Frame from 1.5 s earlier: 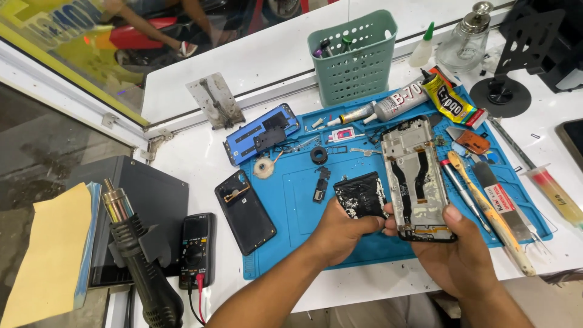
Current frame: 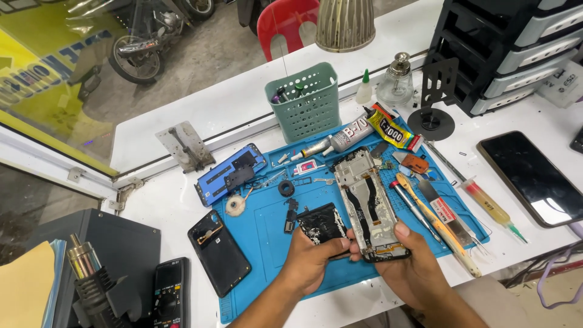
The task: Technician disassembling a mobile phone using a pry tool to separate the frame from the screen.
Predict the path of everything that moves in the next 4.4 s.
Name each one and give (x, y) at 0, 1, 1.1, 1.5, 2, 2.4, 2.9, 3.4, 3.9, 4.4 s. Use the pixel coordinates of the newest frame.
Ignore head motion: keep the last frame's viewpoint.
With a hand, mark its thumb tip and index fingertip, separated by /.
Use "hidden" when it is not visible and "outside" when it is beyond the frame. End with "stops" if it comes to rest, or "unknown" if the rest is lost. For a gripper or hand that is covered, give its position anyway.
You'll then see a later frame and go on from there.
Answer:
silver phone frame with flex cables: (369, 205) (375, 219) (375, 219) (373, 223) (373, 222) (396, 215) (453, 183) (445, 194) stops
black phone battery with glue residue: (322, 228) (318, 224) (319, 224) (317, 226) (320, 229) (321, 227) (319, 229) (311, 228) (314, 238) (318, 245)
left hand: (352, 241)/(349, 231) (332, 222)/(332, 212) (331, 222)/(333, 212) (332, 227)/(334, 208) (325, 216)/(331, 208) (324, 214)/(332, 209) (317, 219)/(339, 207) (307, 211)/(329, 210) (323, 228)/(325, 220) (331, 226)/(328, 230)
right hand: (395, 225)/(362, 213) (393, 251)/(371, 225) (393, 248)/(370, 235) (388, 245)/(368, 225) (384, 237)/(365, 230) (421, 220)/(404, 207) (481, 191)/(477, 179) (468, 202)/(474, 188) (468, 205)/(489, 192) (468, 205)/(491, 193)

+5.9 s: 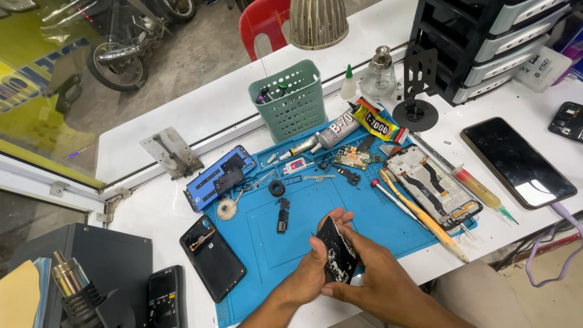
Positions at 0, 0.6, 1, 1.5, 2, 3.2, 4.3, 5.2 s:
black phone battery with glue residue: (337, 251) (335, 244) (357, 221) (353, 222) (346, 225) (344, 240) (345, 237) (352, 234)
left hand: (311, 239)/(343, 211) (323, 240)/(343, 211) (344, 234)/(352, 241) (341, 234)/(345, 246) (332, 227)/(339, 224) (337, 233)/(330, 234) (336, 229)/(332, 223) (328, 238)/(338, 222)
right hand: (321, 288)/(331, 226) (323, 278)/(329, 225) (346, 251)/(364, 199) (338, 248)/(347, 206) (363, 232)/(360, 211) (352, 238)/(352, 233) (354, 246)/(346, 225) (361, 237)/(355, 217)

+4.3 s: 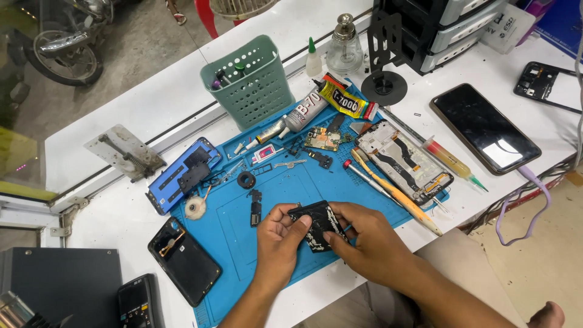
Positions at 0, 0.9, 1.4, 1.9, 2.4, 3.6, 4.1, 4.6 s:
silver phone frame with flex cables: (404, 162) (404, 162) (404, 162) (404, 162) (404, 162) (404, 162) (391, 152) (404, 151)
black phone battery with glue residue: (317, 226) (325, 221) (333, 217) (332, 220) (337, 219) (411, 153) (410, 155) (421, 153)
red-capped precision screwdriver: (371, 182) (371, 182) (371, 182) (371, 182) (371, 182) (371, 182) (362, 196) (361, 191)
left hand: (308, 218)/(304, 212) (301, 228)/(310, 209) (320, 230)/(317, 235) (320, 232)/(318, 235) (323, 233)/(324, 234) (320, 224)/(327, 222) stops
right hand: (326, 234)/(317, 213) (333, 224)/(326, 204) (342, 217)/(332, 184) (343, 219)/(327, 188) (348, 216)/(334, 186) (390, 179)/(422, 126) (387, 189)/(419, 126) (406, 185)/(428, 129)

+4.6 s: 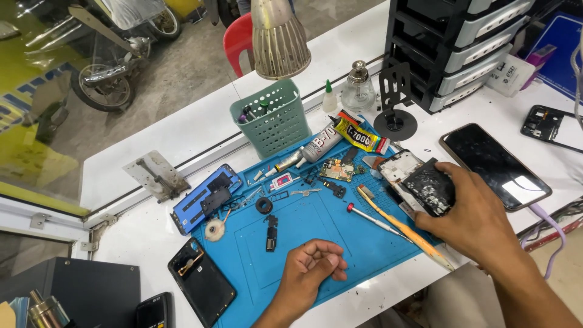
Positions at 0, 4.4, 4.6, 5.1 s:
silver phone frame with flex cables: (414, 185) (440, 167) stops
black phone battery with glue residue: (432, 188) (458, 161) stops
left hand: (337, 254)/(344, 252) (334, 253)/(342, 253) (322, 240)/(338, 242) (293, 232)/(329, 238)
right hand: (417, 217)/(438, 165) (451, 165)/(448, 135) (369, 242)/(353, 213) (281, 321)/(292, 251)

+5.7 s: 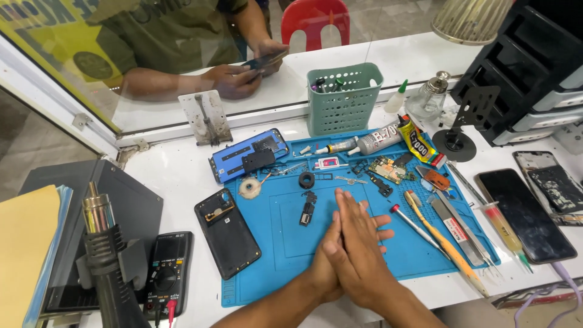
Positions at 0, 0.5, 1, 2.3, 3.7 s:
silver phone frame with flex cables: (552, 189) (552, 189) (552, 189) (556, 185) (529, 189)
black phone battery with glue residue: (558, 190) (558, 190) (558, 190) (562, 186) (538, 192)
left hand: (336, 210)/(373, 204) (376, 252)/(377, 260) (385, 246)/(392, 240) (377, 238)/(388, 242) (376, 238)/(390, 231)
right hand: (332, 239)/(339, 194) (371, 254)/(354, 220) (442, 265)/(448, 237) (549, 197)/outside (491, 225)/(539, 204)

